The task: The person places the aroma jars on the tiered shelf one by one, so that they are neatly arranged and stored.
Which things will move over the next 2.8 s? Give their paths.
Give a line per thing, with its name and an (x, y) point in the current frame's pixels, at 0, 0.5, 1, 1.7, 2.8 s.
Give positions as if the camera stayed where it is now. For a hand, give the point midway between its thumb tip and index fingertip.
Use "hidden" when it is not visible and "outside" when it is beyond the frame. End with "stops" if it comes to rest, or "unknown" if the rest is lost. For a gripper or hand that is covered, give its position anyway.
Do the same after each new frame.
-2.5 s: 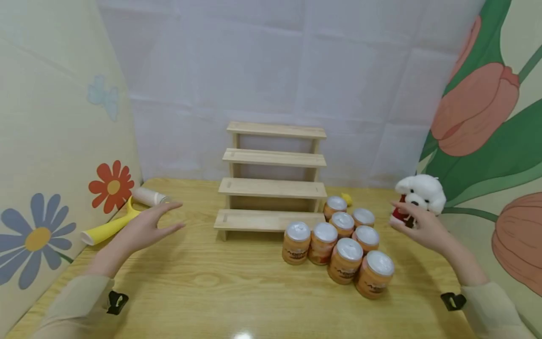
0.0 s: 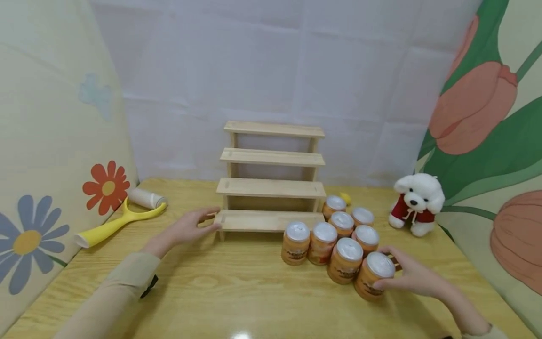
orange aroma jar with silver lid: (374, 276) (384, 272) (387, 241) (355, 189) (301, 136)
right hand: (355, 265) (367, 258) (369, 227) (341, 176) (287, 124)

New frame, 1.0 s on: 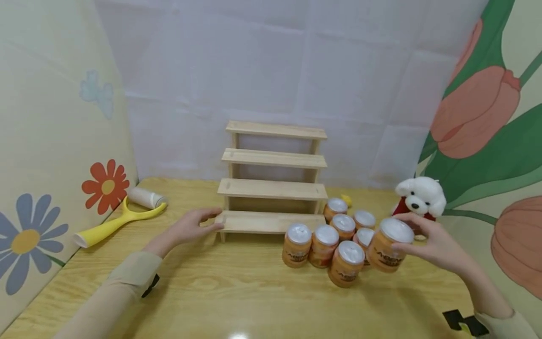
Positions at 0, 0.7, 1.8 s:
orange aroma jar with silver lid: (390, 245) (358, 192) (304, 137)
right hand: (371, 230) (344, 179) (290, 126)

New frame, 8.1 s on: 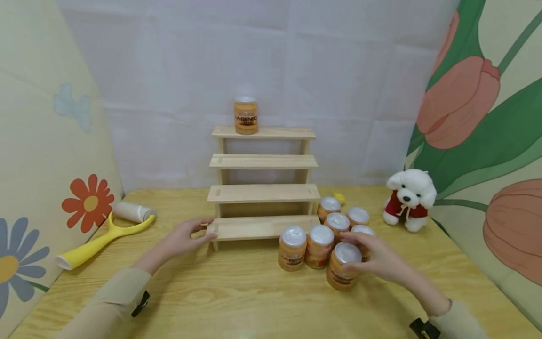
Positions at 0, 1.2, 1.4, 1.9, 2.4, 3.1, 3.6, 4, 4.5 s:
orange aroma jar with silver lid: (343, 266) (342, 268) (341, 271) (339, 256) (340, 224) (325, 181) (312, 157) (299, 144) (290, 129)
right hand: (322, 248) (324, 257) (324, 257) (323, 239) (324, 211) (309, 170) (296, 145) (283, 132) (275, 118)

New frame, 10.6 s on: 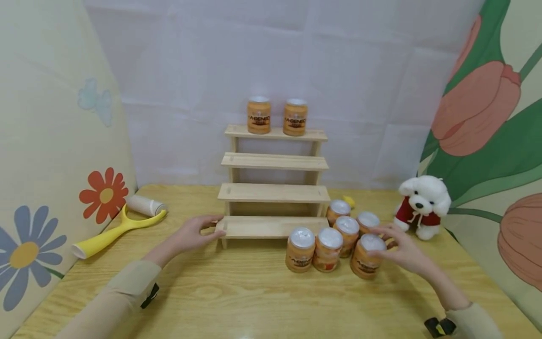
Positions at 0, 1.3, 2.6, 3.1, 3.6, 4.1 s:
orange aroma jar with silver lid: (367, 256) (368, 256) (346, 200) (323, 177) (303, 163) (285, 151)
right hand: (350, 239) (352, 241) (331, 188) (308, 166) (288, 153) (269, 141)

